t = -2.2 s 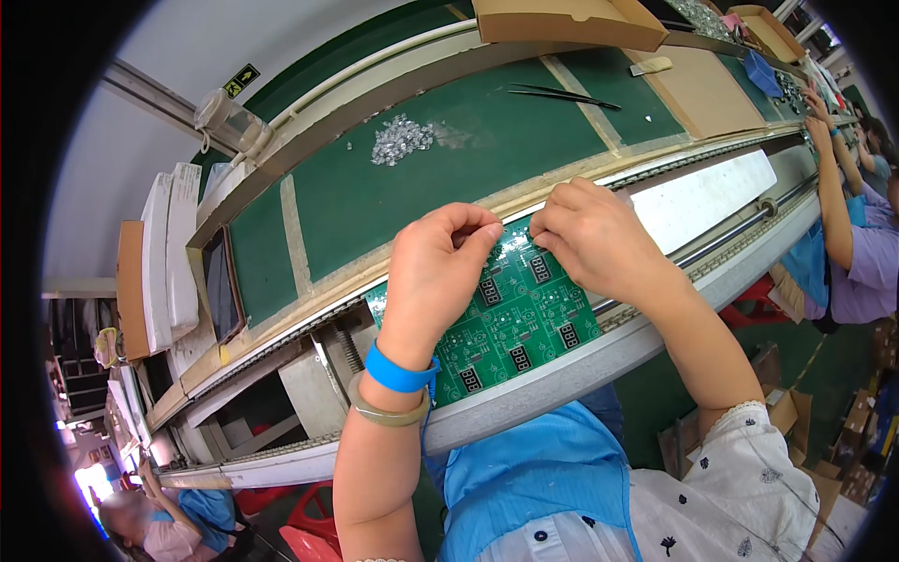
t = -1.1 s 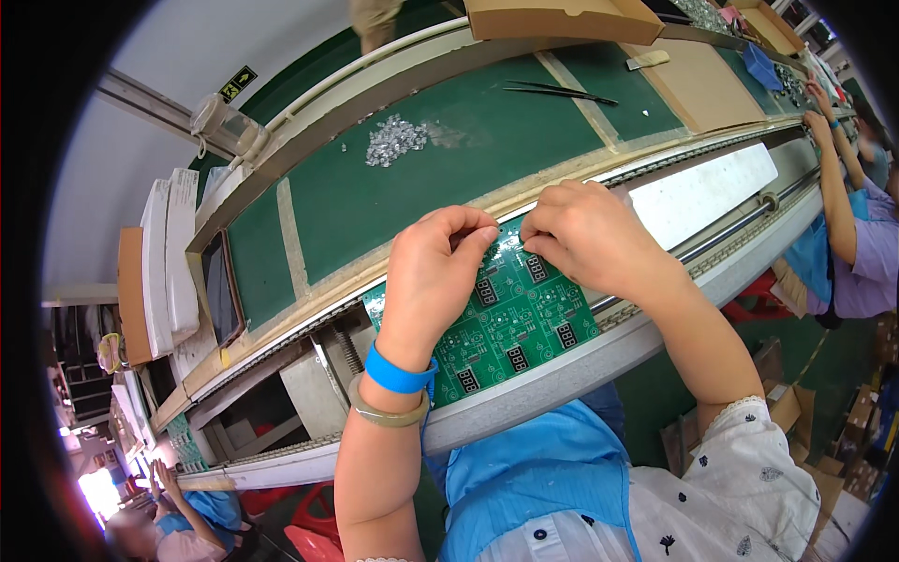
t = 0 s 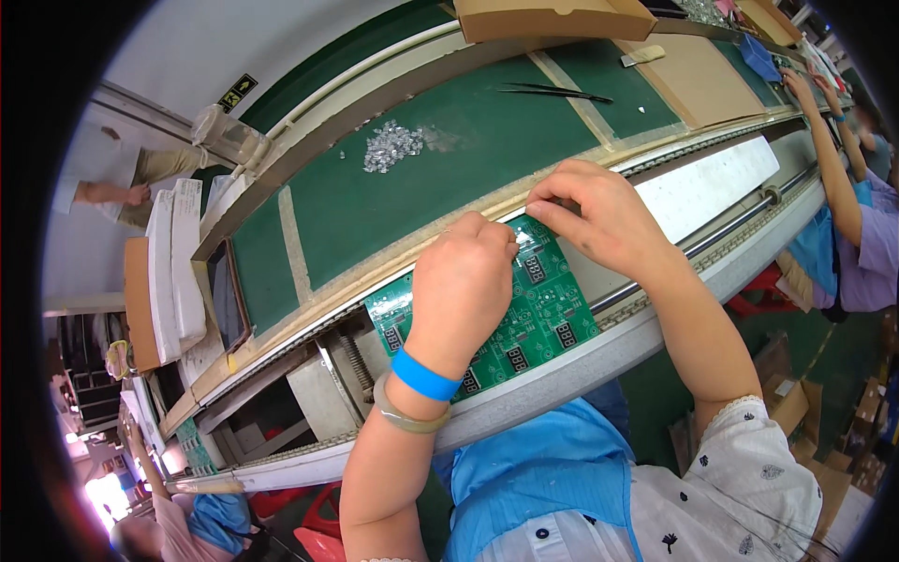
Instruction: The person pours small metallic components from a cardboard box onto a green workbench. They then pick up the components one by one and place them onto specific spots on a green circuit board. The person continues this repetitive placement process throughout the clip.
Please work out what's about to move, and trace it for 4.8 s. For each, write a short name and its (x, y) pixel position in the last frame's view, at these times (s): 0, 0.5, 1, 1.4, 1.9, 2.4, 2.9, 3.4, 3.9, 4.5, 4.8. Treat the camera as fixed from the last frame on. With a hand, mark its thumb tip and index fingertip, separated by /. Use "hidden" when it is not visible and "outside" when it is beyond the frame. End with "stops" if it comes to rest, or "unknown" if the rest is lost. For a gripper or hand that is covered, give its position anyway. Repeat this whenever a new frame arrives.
small metallic component: hidden hidden hidden hidden hidden hidden (463, 157) (564, 278) (569, 292) (560, 302) (556, 302)
small metallic component: hidden hidden hidden hidden hidden hidden hidden (519, 279) (534, 299) stops
left hand: (510, 247)/(507, 244) (517, 247)/(513, 247) (530, 249)/(522, 244) (508, 216)/(497, 218) (419, 192)/(414, 189) (435, 174)/(428, 164) (425, 174)/(425, 161) (507, 287)/(514, 271) (523, 307)/(524, 292) stops
right hand: (539, 212)/(544, 202) (519, 184)/(519, 176) (435, 152)/(438, 142) (445, 146)/(444, 136) (438, 161)/(438, 154) (453, 168)/(453, 161) (491, 166)/(473, 157) (575, 282)/(562, 271) (581, 292)/(570, 284) (569, 303)/(576, 296) (566, 304)/(575, 296)

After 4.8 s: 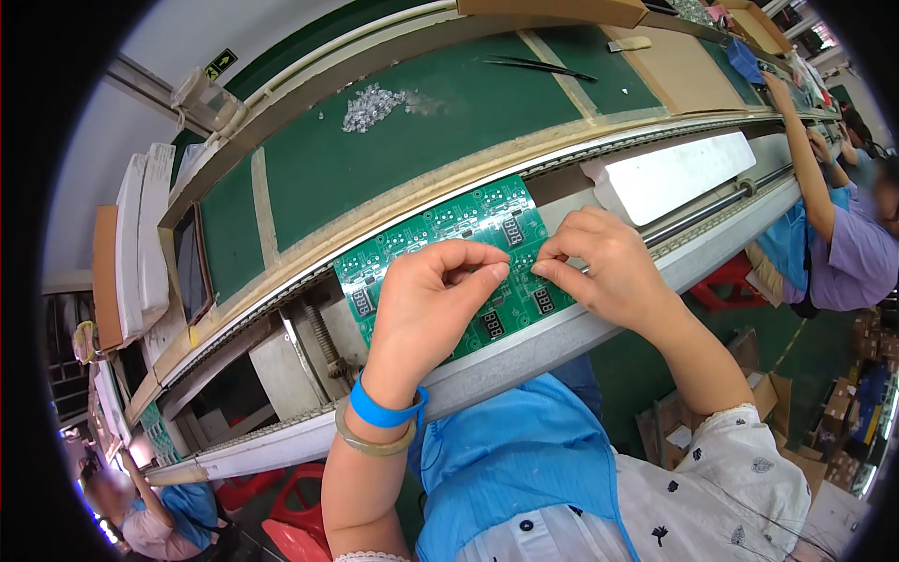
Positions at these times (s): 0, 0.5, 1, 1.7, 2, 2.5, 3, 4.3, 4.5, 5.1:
small metallic component: hidden hidden hidden hidden hidden hidden hidden hidden (403, 108) (437, 182)
left hand: (501, 270)/(502, 261) (499, 268)/(502, 261) (498, 267)/(498, 259) (503, 277)/(511, 266) (511, 281)/(517, 256) (508, 278)/(519, 257) (509, 279)/(518, 262) (315, 134)/(308, 130) (329, 119)/(317, 120) (384, 181)/(390, 177)
right hand: (543, 270)/(552, 263) (539, 275)/(556, 271) (540, 274)/(553, 270) (554, 239)/(555, 230) (553, 238)/(553, 229) (554, 239)/(554, 234) (555, 238)/(554, 235) (417, 116)/(419, 111) (418, 115)/(418, 112) (441, 181)/(434, 179)

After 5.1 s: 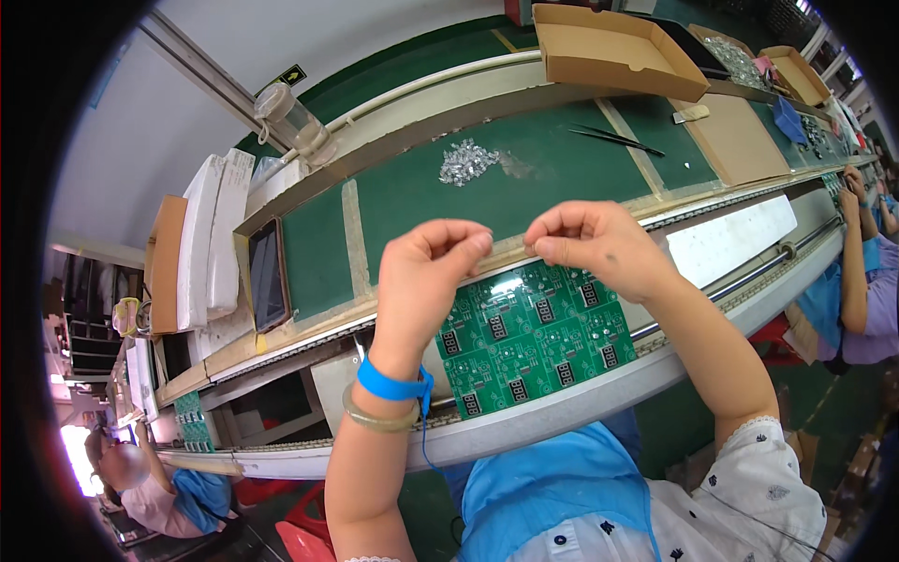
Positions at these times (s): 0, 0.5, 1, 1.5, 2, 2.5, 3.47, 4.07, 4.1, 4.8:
small metallic component: (528, 246) (560, 304) (574, 319) (558, 332) (548, 333) hidden hidden hidden hidden hidden
small metallic component: (492, 237) (533, 313) (536, 326) (534, 331) (534, 333) (539, 339) (547, 348) hidden hidden hidden
left hand: (482, 238)/(484, 234) (524, 319)/(529, 305) (528, 330)/(529, 318) (521, 335)/(523, 329) (525, 336)/(523, 330) (527, 342)/(529, 335) (538, 350)/(535, 346) (542, 355)/(543, 348) (543, 356)/(543, 349) (477, 253)/(475, 245)
right hand: (534, 246)/(525, 242) (567, 302)/(557, 294) (585, 322)/(577, 311) (575, 342)/(566, 329) (575, 346)/(562, 332) (569, 350)/(554, 327) (585, 310)/(585, 289) (584, 299)/(583, 275) (583, 293)/(583, 270) (500, 160)/(498, 151)

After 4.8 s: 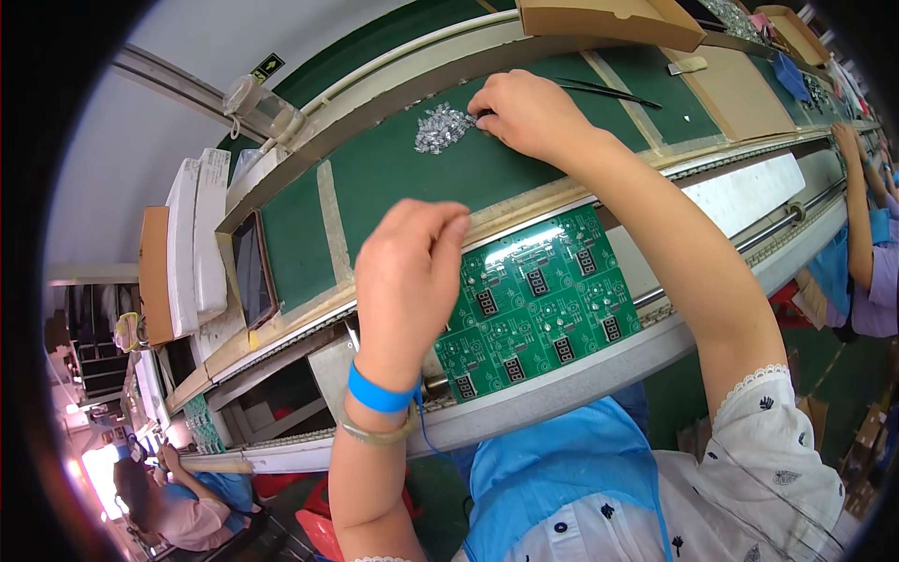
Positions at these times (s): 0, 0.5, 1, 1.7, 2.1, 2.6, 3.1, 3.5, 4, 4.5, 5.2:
small metallic component: hidden hidden (478, 151) (465, 187) (496, 265) (520, 315) (519, 332) (512, 334) stops
small metallic component: hidden hidden hidden (454, 197) (462, 275) (472, 315) (476, 322) (477, 325) stops
left hand: (459, 224)/(457, 215) (487, 151)/(476, 144) (469, 155)/(462, 155) (447, 200)/(446, 201) (454, 280)/(455, 274) (464, 321)/(464, 309) (467, 329)/(466, 317) (467, 333)/(467, 317) stops
right hand: (483, 122)/(481, 112) (497, 130)/(490, 123) (495, 147)/(492, 139) (472, 193)/(468, 182) (507, 269)/(494, 257) (533, 318)/(528, 310) (533, 335)/(533, 330) (530, 337)/(528, 336) (523, 345)/(530, 338) stops

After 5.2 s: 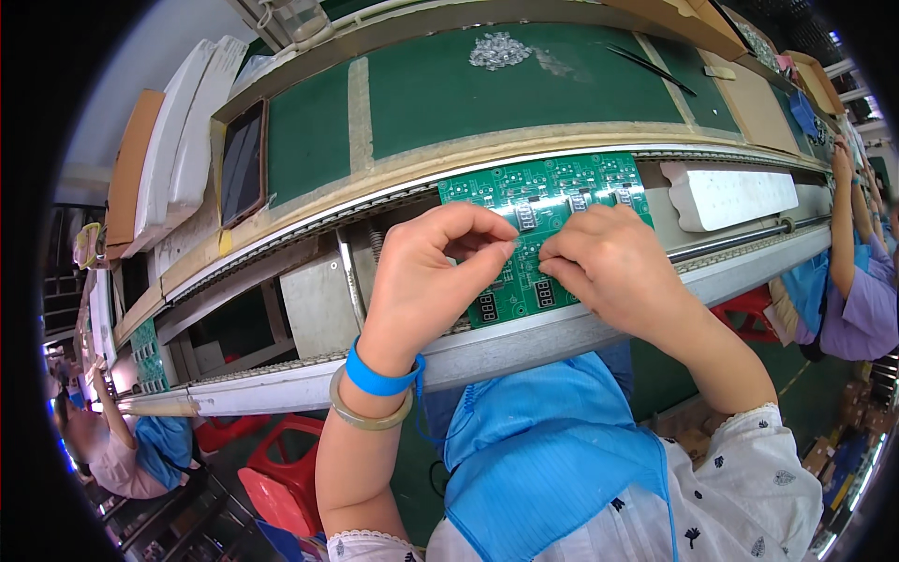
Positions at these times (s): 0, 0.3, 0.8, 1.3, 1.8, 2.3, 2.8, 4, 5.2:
small metallic component: (515, 242) (527, 262) (530, 261) (526, 258) (528, 254) (531, 259) (528, 262) hidden hidden
left hand: (505, 249)/(507, 234) (516, 267)/(523, 253) (514, 266)/(527, 248) (512, 268)/(524, 247) (517, 268)/(524, 250) (520, 268)/(529, 254) (519, 272)/(526, 250) (455, 69)/(451, 62) (445, 244)/(456, 228)
right hand: (551, 268)/(557, 262) (565, 239)/(573, 227) (565, 240)/(574, 235) (565, 240)/(571, 235) (567, 237)/(573, 233) (568, 232)/(579, 227) (572, 212)/(576, 206) (493, 72)/(497, 65) (511, 238)/(501, 230)

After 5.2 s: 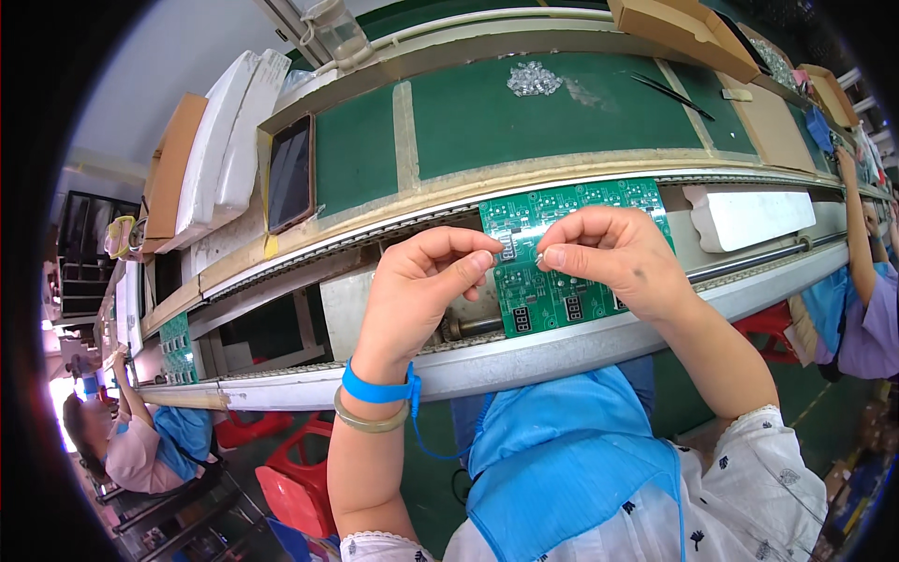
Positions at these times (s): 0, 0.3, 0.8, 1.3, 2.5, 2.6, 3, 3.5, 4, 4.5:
small metallic component: (541, 257) (538, 261) (528, 276) (520, 284) (518, 280) (518, 281) (516, 288) hidden hidden hidden
small metallic component: (497, 254) (496, 259) (497, 268) (499, 269) (500, 272) (500, 273) (497, 272) (507, 283) (511, 287) (513, 290)
left hand: (486, 259)/(496, 245) (485, 265)/(495, 251) (488, 275)/(492, 259) (489, 279)/(491, 262) (492, 281)/(496, 265) (491, 280)/(495, 264) (491, 279)/(492, 263) (497, 289)/(502, 276) (496, 293)/(502, 278) (500, 295)/(507, 283)
right hand: (545, 255)/(536, 249) (542, 261)/(538, 253) (537, 278)/(544, 268) (532, 285)/(546, 277) (530, 282)/(551, 277) (529, 283)/(548, 277) (527, 288)/(546, 277) (553, 257)/(573, 252) (555, 258)/(574, 256) (553, 257)/(579, 260)

